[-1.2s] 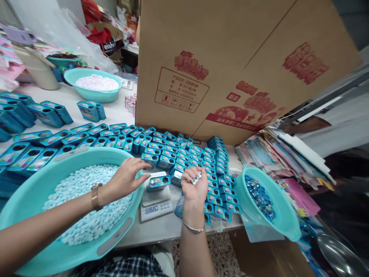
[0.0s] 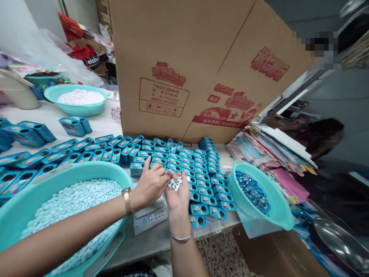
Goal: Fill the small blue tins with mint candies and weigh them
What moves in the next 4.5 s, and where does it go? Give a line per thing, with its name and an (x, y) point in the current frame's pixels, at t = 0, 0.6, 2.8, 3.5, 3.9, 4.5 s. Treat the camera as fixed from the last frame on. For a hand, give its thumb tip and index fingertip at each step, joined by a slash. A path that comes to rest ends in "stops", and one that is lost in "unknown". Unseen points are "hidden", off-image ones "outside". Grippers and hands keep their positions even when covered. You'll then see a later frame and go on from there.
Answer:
small blue tin: hidden hidden (129, 121) (157, 191) (151, 191) (151, 191)
small blue tin: hidden hidden (109, 126) (145, 209) (115, 195) hidden
handful of mint candies: (175, 183) (183, 187) (195, 199) (216, 213) (212, 209) (181, 189)
left hand: (168, 180)/(168, 183) (160, 185)/(159, 185) (127, 146)/(136, 126) (152, 206)/(155, 192) (119, 192)/(129, 163) (115, 199)/(118, 174)
right hand: (182, 171)/(181, 177) (187, 176)/(187, 180) (202, 185)/(202, 192) (223, 200)/(224, 207) (218, 196)/(219, 202) (187, 175)/(185, 181)

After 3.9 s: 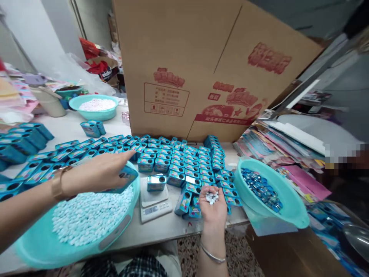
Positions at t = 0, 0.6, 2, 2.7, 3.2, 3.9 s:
small blue tin: (156, 183) (156, 183) (101, 209) (98, 204) (104, 189) (156, 180)
small blue tin: (124, 179) hidden (109, 181) stops
handful of mint candies: (212, 198) (182, 179) hidden (107, 206) (125, 192) (202, 191)
left hand: (127, 178)/(136, 155) (124, 187)/(127, 167) (87, 206)/(112, 197) (82, 205)/(104, 200) (94, 195)/(106, 186) (156, 184)/(158, 174)
right hand: (217, 186)/(218, 192) (187, 167)/(186, 172) unknown

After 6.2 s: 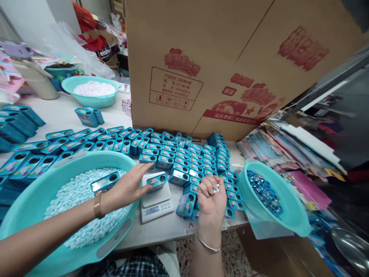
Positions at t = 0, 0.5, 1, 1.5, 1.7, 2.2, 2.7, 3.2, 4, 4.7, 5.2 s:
small blue tin: (156, 182) (154, 178) (133, 188) (109, 200) (123, 183) (162, 178) (160, 181) (159, 179) (160, 174) (122, 142) (103, 127)
handful of mint candies: (215, 189) (190, 185) (136, 201) (133, 197) (157, 186) (195, 189) (202, 190) (202, 188) (193, 186) (185, 183) (180, 181)
right hand: (220, 177)/(219, 182) (198, 175)/(195, 178) (145, 182)/(141, 187) (142, 180)/(138, 185) (165, 173)/(162, 177) (202, 181)/(201, 183) (210, 181)/(209, 183) (209, 179)/(209, 182) (198, 176)/(199, 178) unknown

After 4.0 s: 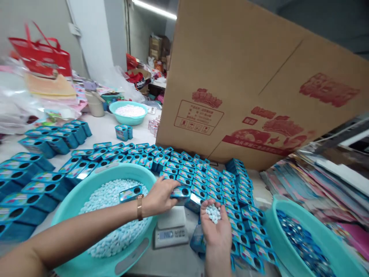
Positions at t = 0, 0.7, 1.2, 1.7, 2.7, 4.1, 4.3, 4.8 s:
small blue tin: (180, 194) (148, 157) (134, 141) stops
small blue tin: (131, 194) (131, 194) (131, 194) (151, 181) (175, 201) (125, 194) (122, 194) (120, 192)
handful of mint candies: (213, 213) (205, 208) (199, 205) (212, 222) (208, 207) (136, 198) (133, 198) (132, 196)
left hand: (176, 200)/(180, 188) (127, 132)/(127, 129) (134, 157)/(137, 147) (157, 190)/(156, 177) (131, 201)/(129, 175) (114, 198)/(120, 198) (112, 197)/(120, 196) (110, 196)/(118, 195)

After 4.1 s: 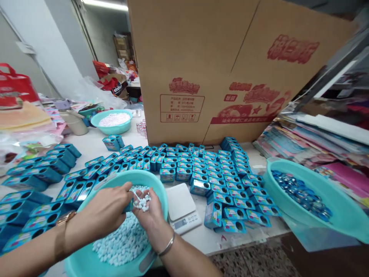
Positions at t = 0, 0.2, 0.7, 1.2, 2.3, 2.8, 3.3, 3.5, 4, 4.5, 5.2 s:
small blue tin: (129, 202) (127, 202) (124, 201) (128, 199) (183, 194) (183, 194) (182, 192) (182, 192) (184, 193) stops
handful of mint candies: (142, 202) (139, 202) (138, 201) (142, 201) (224, 196) (213, 186) (204, 183) (203, 182) (205, 183) (203, 182) (213, 184)
left hand: (118, 208)/(125, 207) (116, 208)/(125, 205) (114, 208)/(122, 204) (122, 204)/(131, 196) (183, 202)/(176, 177) (147, 202)/(134, 178) (179, 192)/(182, 181) (193, 187)/(198, 181) (202, 188)/(205, 188) (195, 185)/(196, 185) (180, 170)/(178, 167)
right hand: (150, 187)/(146, 192) (149, 187)/(144, 194) (147, 186)/(142, 194) (151, 186)/(146, 192) (228, 183)/(227, 186) (216, 174)/(214, 178) (211, 172)/(209, 175) (209, 172)/(207, 174) (212, 173)/(208, 175) (212, 174)/(210, 176) (219, 175)/(218, 177)

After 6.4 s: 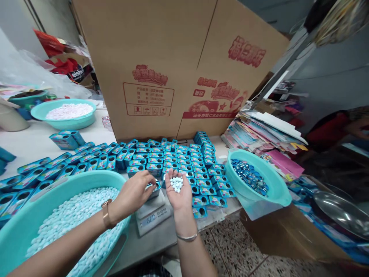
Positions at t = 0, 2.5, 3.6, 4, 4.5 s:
small blue tin: (76, 138) (31, 115) (154, 189) (150, 190) (150, 190)
small blue tin: (64, 142) outside (149, 207) (96, 201) hidden
handful of mint candies: (176, 184) hidden (211, 205) (192, 189) (176, 177)
left hand: (156, 184)/(156, 186) (21, 122)/(18, 105) (147, 203)/(150, 185) (98, 203)/(100, 186) (118, 207)/(116, 181)

